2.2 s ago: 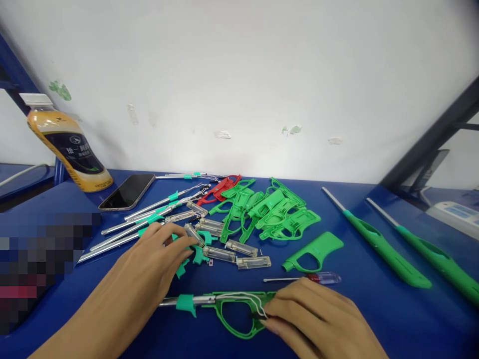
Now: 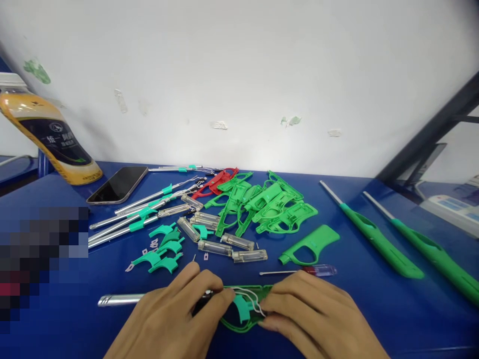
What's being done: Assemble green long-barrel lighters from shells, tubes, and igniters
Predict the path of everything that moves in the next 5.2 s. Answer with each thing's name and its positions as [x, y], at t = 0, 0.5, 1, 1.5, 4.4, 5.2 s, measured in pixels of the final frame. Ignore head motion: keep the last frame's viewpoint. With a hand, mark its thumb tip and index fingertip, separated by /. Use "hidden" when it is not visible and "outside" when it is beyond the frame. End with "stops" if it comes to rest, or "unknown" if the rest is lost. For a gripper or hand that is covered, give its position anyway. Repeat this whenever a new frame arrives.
teal plastic trigger: [228, 287] [242, 307] stops
right hand: [272, 319]/[262, 316] [274, 313]/[261, 313] [279, 313]/[265, 308] [280, 308]/[263, 305] [266, 331]/[244, 302] [321, 270]/[309, 262]

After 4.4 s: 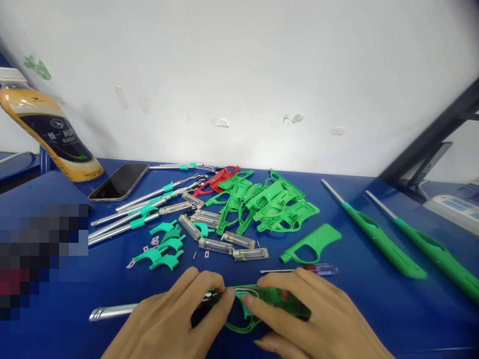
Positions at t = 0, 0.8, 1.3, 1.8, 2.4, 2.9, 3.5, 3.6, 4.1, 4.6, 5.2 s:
clear plastic fuel tank: [251, 254] [251, 254] [251, 254] [250, 255] [252, 263] [263, 246] [252, 266] [250, 269] [248, 270] [246, 281] [245, 291]
small metal valve lever: [207, 254] [207, 254] [206, 255] hidden hidden hidden [233, 266] [233, 269] [234, 274] [234, 281] [235, 293]
right hand: [267, 329]/[245, 299] [323, 269]/[310, 261] [302, 269]/[283, 261] [257, 258]/[243, 253] [255, 248]/[254, 257] [268, 249]/[255, 235] [276, 256]/[247, 260] [273, 260]/[245, 263] [269, 262]/[245, 263] [270, 265]/[244, 268] [257, 274]/[239, 274]

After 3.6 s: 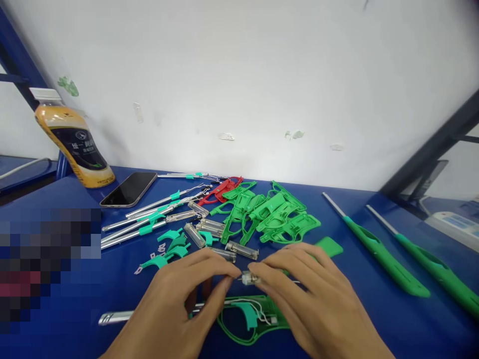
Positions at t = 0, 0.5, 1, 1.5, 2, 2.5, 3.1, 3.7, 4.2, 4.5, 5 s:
metal barrel tube with teal collar and wires: [130, 316] [130, 316] [130, 316] [130, 316] [130, 316] [145, 314] [160, 311] stops
clear plastic fuel tank: [254, 278] [253, 279] [251, 290] [250, 300] [294, 282] [285, 317] [289, 321] [277, 297] [276, 296] [274, 298] [272, 301]
small metal valve lever: [238, 278] [239, 283] [239, 290] [240, 302] [283, 285] [275, 325] [278, 333] [270, 302] [268, 301] [266, 303] [265, 306]
left hand: [225, 274]/[243, 277] [231, 275]/[235, 285] [237, 272]/[217, 297] [246, 290]/[216, 316] [210, 287]/[232, 286] unknown
right hand: [277, 270]/[250, 272] [272, 272]/[250, 272] [274, 275]/[249, 278] [262, 284]/[244, 284] [278, 281]/[273, 277] [282, 293]/[265, 307] [284, 284]/[266, 303] [279, 280]/[280, 306] [279, 282]/[278, 303] [275, 287]/[275, 300] [274, 295]/[281, 316]

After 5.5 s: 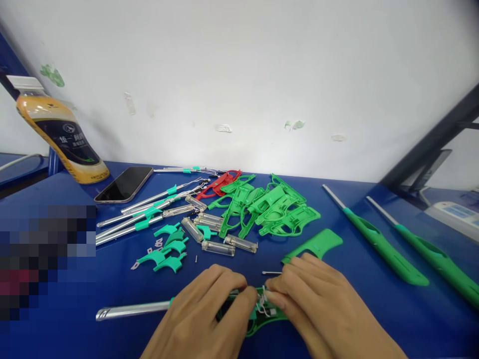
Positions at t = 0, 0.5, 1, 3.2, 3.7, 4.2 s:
metal barrel tube with teal collar and wires: [156, 307] [156, 307] [157, 306] hidden [159, 295] hidden
clear plastic fuel tank: [269, 295] [267, 298] [270, 285] [273, 295] stops
small metal valve lever: [262, 299] [261, 302] [264, 288] [258, 298] stops
left hand: [238, 304]/[256, 293] [241, 311]/[256, 292] [243, 302]/[252, 282] unknown
right hand: [272, 291]/[277, 311] [269, 295]/[276, 315] [270, 280]/[270, 294] [282, 299]/[268, 296] stops

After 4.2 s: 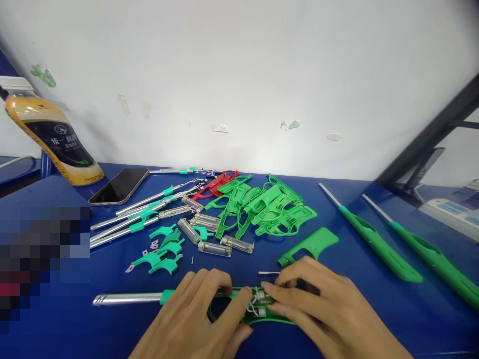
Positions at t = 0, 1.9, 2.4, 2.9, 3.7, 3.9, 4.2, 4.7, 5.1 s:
green lighter shell half (open inner side): [260, 306] hidden hidden [254, 312] [255, 316] stops
green lighter shell cover (smooth outer side): hidden [320, 253] [333, 252] [258, 300] [254, 304] stops
right hand: [276, 302]/[262, 297] [332, 259]/[321, 246] [346, 266]/[334, 248] [281, 312]/[273, 287] [267, 317]/[263, 294] [266, 321]/[264, 298] [269, 318]/[261, 294] [265, 319]/[260, 294] [269, 314]/[258, 288]

